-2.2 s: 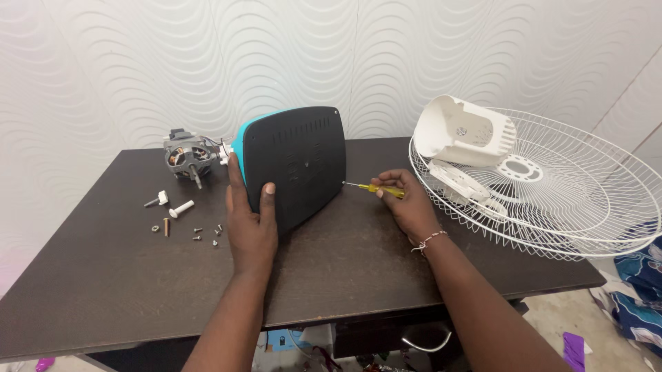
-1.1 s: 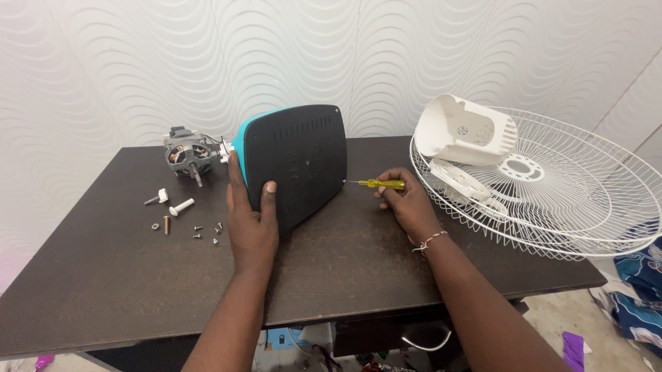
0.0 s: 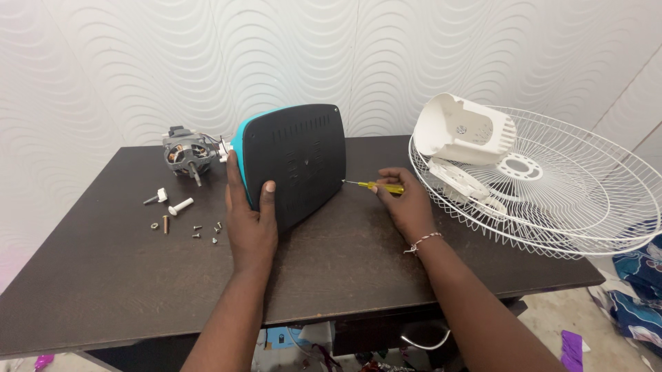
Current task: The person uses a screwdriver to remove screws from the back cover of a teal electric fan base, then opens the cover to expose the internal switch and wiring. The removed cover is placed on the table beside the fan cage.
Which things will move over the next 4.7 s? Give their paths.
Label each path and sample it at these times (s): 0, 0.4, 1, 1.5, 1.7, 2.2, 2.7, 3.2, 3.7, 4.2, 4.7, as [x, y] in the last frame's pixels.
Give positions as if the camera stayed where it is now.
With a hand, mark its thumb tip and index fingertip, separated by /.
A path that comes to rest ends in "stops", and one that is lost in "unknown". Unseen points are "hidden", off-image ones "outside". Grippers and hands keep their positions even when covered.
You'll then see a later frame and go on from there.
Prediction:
yellow-handled screwdriver: [374, 186] [377, 182] [380, 225] [354, 207] [356, 207] [357, 207] [357, 209] [355, 208] [358, 211] [356, 208] [359, 215]
small silver screw: [343, 181] [343, 181] [343, 181] [342, 177] [342, 180] [343, 179] [342, 180] [342, 179] [343, 179] [343, 180] [330, 187]
left hand: [271, 181]/[229, 152] [272, 181]/[228, 152] [271, 182]/[228, 150] [272, 181]/[227, 150] [273, 180]/[228, 149] [273, 180]/[229, 149] [274, 180]/[229, 149] [273, 180]/[228, 148] [275, 180]/[229, 150] [274, 181]/[229, 150] [278, 196]/[226, 156]
right hand: [374, 190]/[382, 175] [374, 187]/[379, 178] [366, 180]/[362, 183] [343, 174]/[348, 182] [343, 179]/[347, 183] [344, 178]/[349, 183] [343, 179]/[347, 182] [346, 177]/[351, 181] [345, 178]/[349, 187] [344, 182]/[349, 180] [332, 192]/[335, 189]

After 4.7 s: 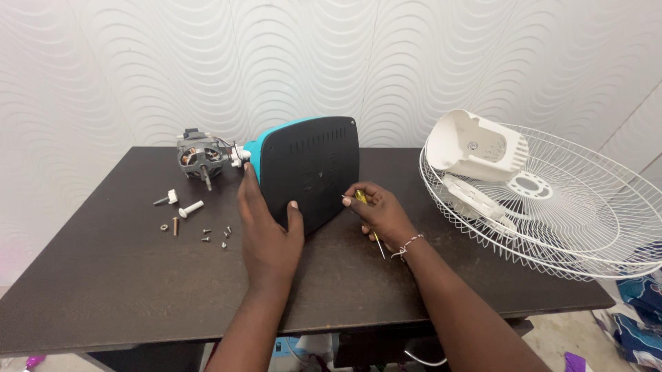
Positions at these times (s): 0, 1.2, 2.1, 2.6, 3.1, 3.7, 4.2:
small silver screw: [343, 196] [341, 211] hidden hidden [237, 244] stops
left hand: [293, 204]/[244, 162] [336, 231]/[337, 220] [232, 254]/[232, 246] [227, 252]/[227, 246] [219, 239]/[216, 231] [301, 132]/[278, 82] [289, 171]/[287, 115]
right hand: [344, 201]/[347, 198] [352, 203]/[340, 206] [353, 198]/[343, 201] [355, 199]/[344, 202] [358, 196]/[345, 201] [366, 204]/[350, 189] [363, 197]/[357, 187]

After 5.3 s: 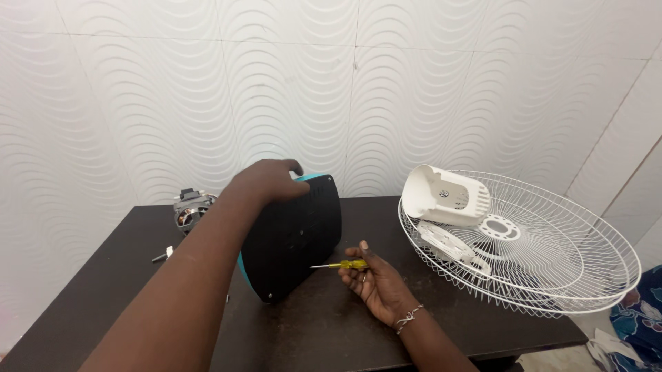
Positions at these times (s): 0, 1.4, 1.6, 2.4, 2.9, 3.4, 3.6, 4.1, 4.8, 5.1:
yellow-handled screwdriver: [343, 265] [347, 197] [349, 202] [349, 204] [348, 203] [349, 201] [349, 202] [348, 204] [348, 198] [349, 194]
left hand: [300, 191]/[296, 175] [303, 216]/[316, 176] stops
right hand: [366, 244]/[349, 254] [351, 194]/[342, 194] [354, 196]/[342, 196] [351, 197]/[340, 198] [350, 198]/[340, 198] [353, 197]/[343, 197] [352, 197]/[342, 197] [352, 197]/[337, 209] [345, 200]/[347, 192] [353, 193]/[362, 185]

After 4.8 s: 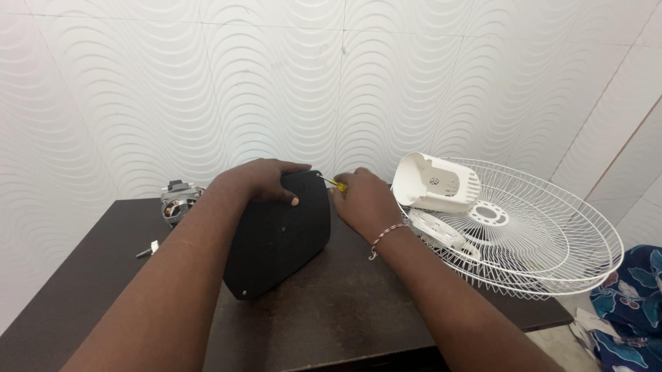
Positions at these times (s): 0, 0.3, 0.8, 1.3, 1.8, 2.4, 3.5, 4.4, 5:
yellow-handled screwdriver: [340, 186] [341, 182] [347, 178] [349, 180] [350, 173] [355, 174] [347, 178] stops
right hand: [338, 188]/[339, 180] [345, 180]/[355, 172] [348, 170]/[350, 171] [352, 183]/[355, 171] [352, 174]/[362, 154] [361, 171]/[374, 153] [343, 183]/[341, 175] [351, 162]/[348, 178] [339, 181]/[347, 177]

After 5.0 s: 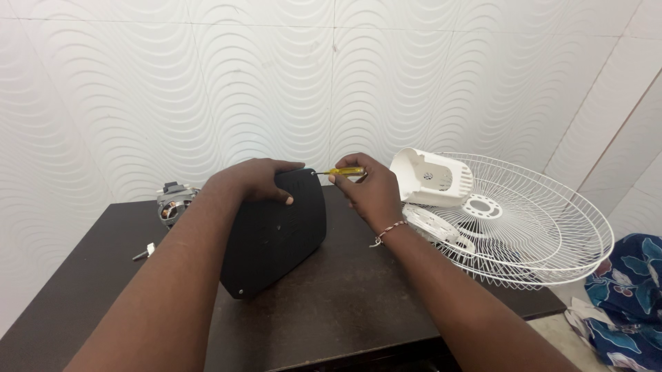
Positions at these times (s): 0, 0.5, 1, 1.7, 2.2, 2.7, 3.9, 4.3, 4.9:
yellow-handled screwdriver: [340, 172] [353, 157] [326, 170] [326, 169] [327, 170] [328, 170] [313, 170] [310, 175] [309, 238]
small silver screw: [312, 173] [313, 174] [311, 173] [314, 170] [313, 171] [313, 171] [296, 177] [295, 181] [295, 187]
left hand: [286, 205]/[300, 164] [287, 206]/[302, 164] [289, 206]/[300, 164] [289, 206]/[302, 164] [289, 206]/[302, 164] [289, 207]/[302, 163] [296, 188]/[299, 167] [292, 188]/[295, 180] [289, 191]/[287, 188]
right hand: [332, 179]/[340, 175] [340, 161]/[339, 165] [310, 175]/[323, 180] [311, 170]/[323, 178] [313, 171]/[322, 183] [313, 171]/[321, 183] [299, 170]/[299, 184] [299, 175]/[297, 191] [297, 238]/[306, 237]

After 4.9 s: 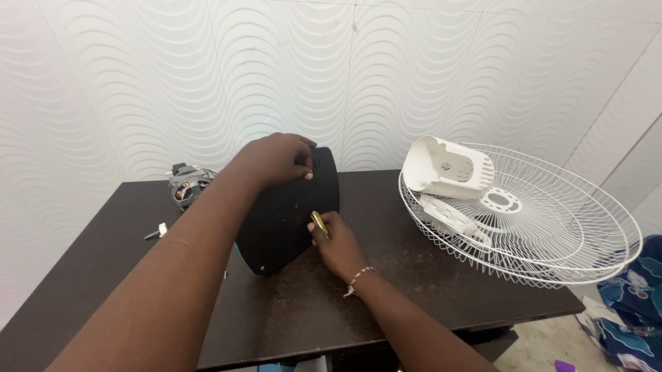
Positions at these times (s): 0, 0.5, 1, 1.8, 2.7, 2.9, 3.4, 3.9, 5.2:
yellow-handled screwdriver: [321, 225] [325, 223] [326, 223] [326, 224] [331, 218] [335, 216] [367, 218] [369, 218] [362, 223]
teal fan base with black cover and motor: [289, 210] [289, 210] [289, 210] [289, 210] [301, 192] [308, 183] [313, 178] [316, 178] [318, 177]
small silver screw: [310, 173] [304, 170] [258, 167] [212, 270] stops
left hand: [304, 177]/[302, 174] [301, 174]/[296, 169] [258, 170]/[255, 164] [208, 276]/[208, 266] [297, 242]/[268, 217] [312, 231]/[286, 214] [328, 228]/[308, 205] [331, 236]/[306, 202] [329, 237]/[303, 207]
right hand: [309, 224]/[318, 224] [316, 228]/[319, 231] [316, 229]/[319, 232] [315, 228]/[317, 232] [320, 226]/[320, 226] [324, 224]/[323, 223] [378, 203]/[361, 207] [375, 212]/[394, 206] [368, 217]/[383, 207]

